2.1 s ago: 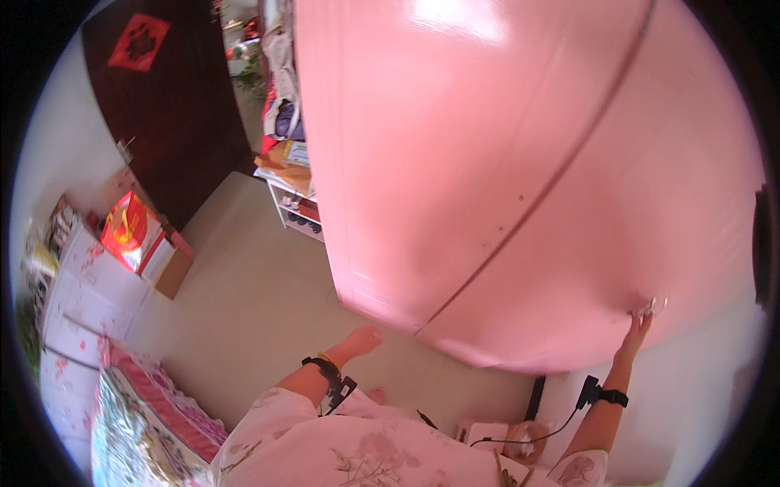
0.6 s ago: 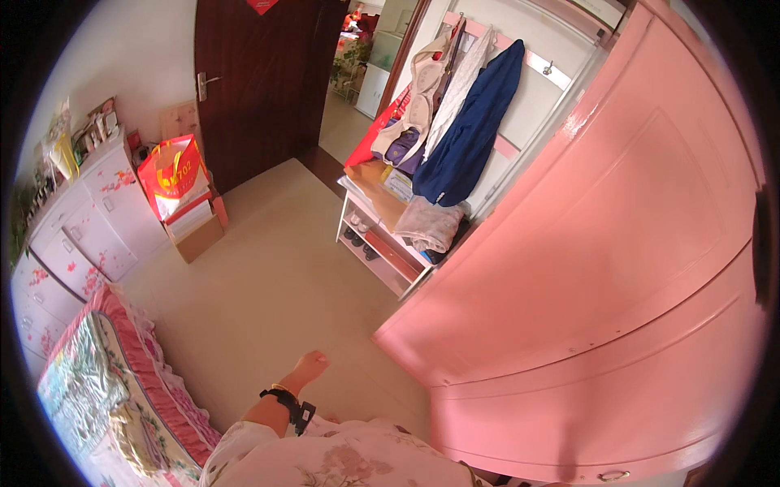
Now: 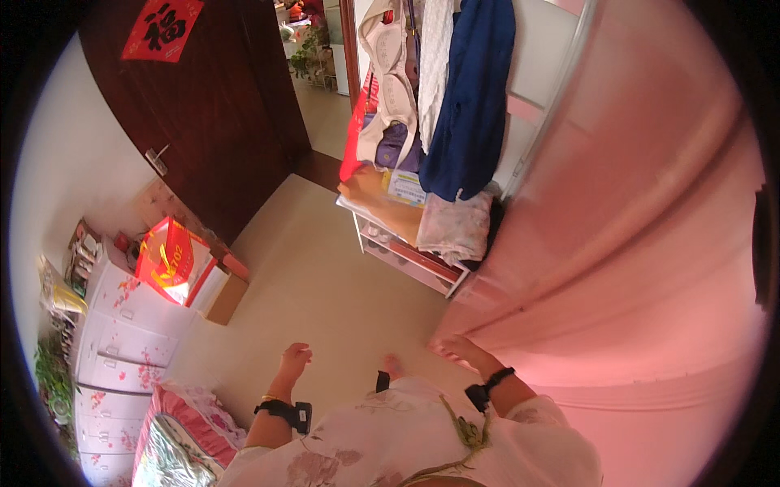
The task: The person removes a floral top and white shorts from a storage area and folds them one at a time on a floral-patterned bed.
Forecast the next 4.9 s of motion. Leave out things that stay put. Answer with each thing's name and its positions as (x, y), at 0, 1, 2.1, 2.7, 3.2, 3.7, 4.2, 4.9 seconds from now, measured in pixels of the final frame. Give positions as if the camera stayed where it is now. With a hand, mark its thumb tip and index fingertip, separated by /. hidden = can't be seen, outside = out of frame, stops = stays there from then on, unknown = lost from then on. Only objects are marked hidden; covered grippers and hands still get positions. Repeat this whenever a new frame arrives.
pink floral satin garment: (455, 225) (455, 225) (455, 225) (455, 225) (455, 225) (455, 225) (474, 224) (478, 228)
left hand: (311, 350)/(309, 345) (282, 234)/(284, 235) (293, 213)/(296, 214) (301, 209)/(304, 211) (300, 219)/(304, 221) (323, 208)/(324, 210) (419, 224)/(417, 225) (463, 224)/(454, 232)
right hand: (448, 343)/(445, 347) (474, 128)/(480, 128) (466, 120)/(470, 114) (445, 183)/(449, 178) (422, 277)/(430, 278) (448, 252)/(452, 265) (473, 243)/(469, 243) (472, 245)/(495, 244)

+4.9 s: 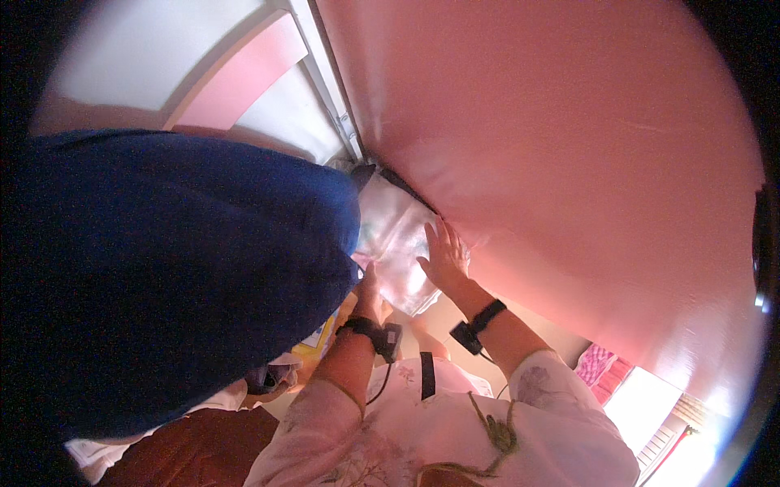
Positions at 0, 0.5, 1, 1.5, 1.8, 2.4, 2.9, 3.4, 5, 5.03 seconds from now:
pink floral satin garment: (400, 243) (391, 253) (408, 284) (443, 327) (529, 424) (592, 476) (620, 466) (643, 446) (625, 387) (625, 387)
left hand: (378, 255)/(376, 260) (366, 269)/(365, 271) (389, 300)/(386, 291) (410, 306)/(419, 298) (515, 404)/(535, 396) (594, 414)/(591, 410) (604, 474)/(618, 465) (645, 440)/(643, 444) (631, 383)/(630, 385) (633, 382)/(632, 384)
right hand: (420, 258)/(431, 224) (407, 254)/(421, 234) (429, 301)/(430, 293) (465, 337)/(465, 323) (565, 429)/(573, 399) outside/(612, 486) (618, 470)/(617, 467) (631, 459)/(632, 455) (604, 405)/(599, 406) (603, 404)/(598, 406)

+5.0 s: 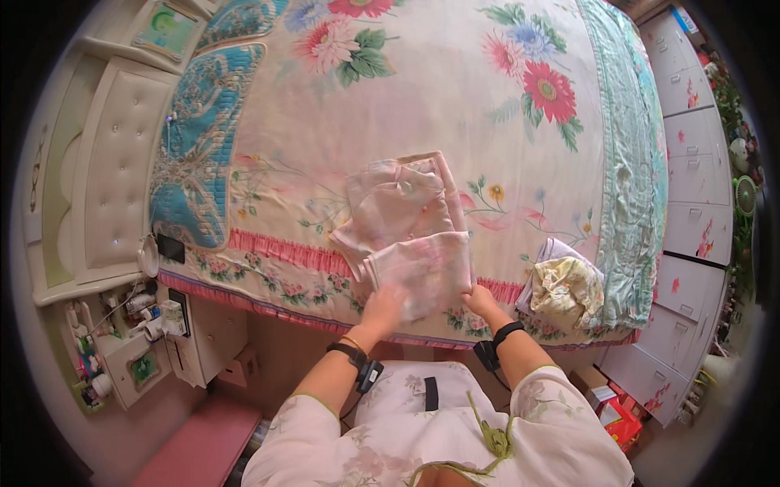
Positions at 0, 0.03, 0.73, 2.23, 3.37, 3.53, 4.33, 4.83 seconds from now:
pink floral satin garment: (408, 231) (407, 233) (413, 243) (406, 227) (412, 226) (412, 225) (421, 270) (424, 278)
left hand: (395, 301)/(401, 287) (392, 292)/(396, 277) (410, 331)/(415, 329) (397, 245)/(388, 234) (368, 187)/(356, 178) (369, 197)/(364, 187) (402, 300)/(403, 287) (429, 338)/(429, 335)
right hand: (460, 292)/(465, 284) (460, 290)/(466, 281) (479, 311)/(477, 310) (417, 182)/(416, 162) (423, 168)/(426, 161) (430, 180)/(430, 172) (472, 300)/(479, 287) (477, 346)/(477, 343)

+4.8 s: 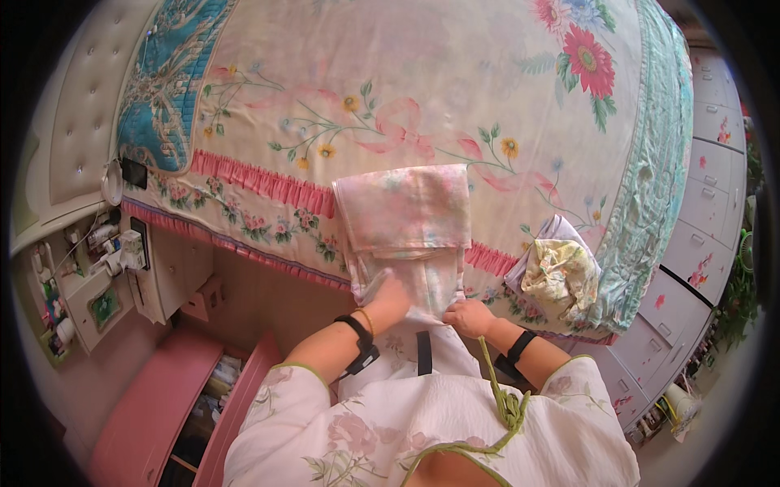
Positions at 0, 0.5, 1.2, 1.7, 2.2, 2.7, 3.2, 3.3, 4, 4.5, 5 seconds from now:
pink floral satin garment: (405, 237) (405, 242) (404, 243) (417, 190) (445, 180) (400, 191) (400, 196) (398, 197) (362, 204) (364, 210) (315, 383)
left hand: (401, 306)/(401, 302) (383, 320)/(392, 314) (410, 316)/(410, 310) (398, 300)/(405, 289) (352, 224)/(357, 206) (362, 210)/(358, 202) (341, 218)/(316, 218) (346, 220)/(326, 221) (338, 224)/(347, 218) (337, 218)/(342, 219) (318, 379)/(318, 370)
right hand: (451, 324)/(451, 321) (460, 308)/(458, 305) (426, 245)/(416, 231) (489, 123)/(474, 114) (566, 176)/(563, 158) (443, 205)/(449, 181) (462, 195)/(469, 176) (459, 195)/(465, 173) (363, 270)/(354, 251) (415, 272)/(408, 258) (334, 371)/(300, 347)

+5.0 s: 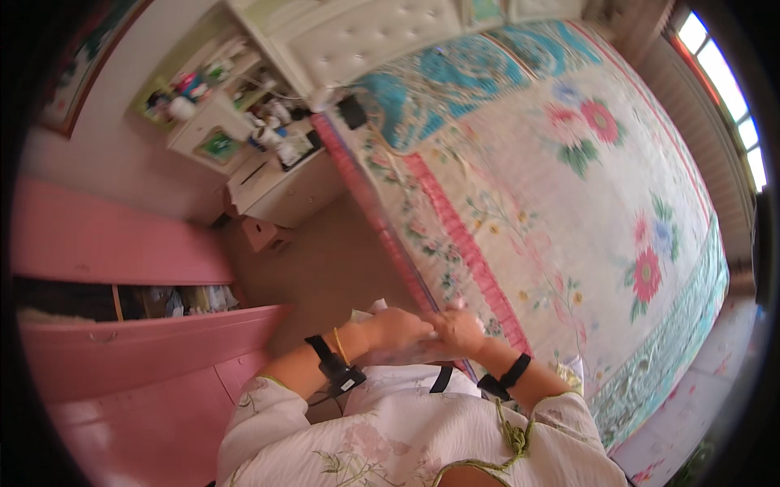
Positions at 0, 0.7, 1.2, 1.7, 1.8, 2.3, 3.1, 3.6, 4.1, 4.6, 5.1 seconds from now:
pink floral satin garment: (408, 341) (446, 290) (513, 160) (300, 224) (304, 240) (466, 133) (447, 130) (422, 165) stops
left hand: (423, 336)/(421, 333) (294, 316)/(293, 305) (288, 292)/(288, 285) (300, 292)/(300, 289) (296, 288)/(296, 285) (305, 271)/(308, 268) (310, 264)/(312, 260) (309, 281)/(311, 277) (307, 290)/(310, 287) (305, 272)/(307, 269) (247, 296)/(248, 296)
right hand: (428, 342)/(424, 310) (473, 268)/(475, 268) (514, 166)/(522, 167) (311, 242)/(313, 247) (310, 247)/(312, 252) (462, 170)/(466, 169) (466, 145)/(460, 144) (424, 195)/(421, 198) (415, 279)/(420, 272) (418, 279)/(419, 279) (358, 193)/(360, 195)

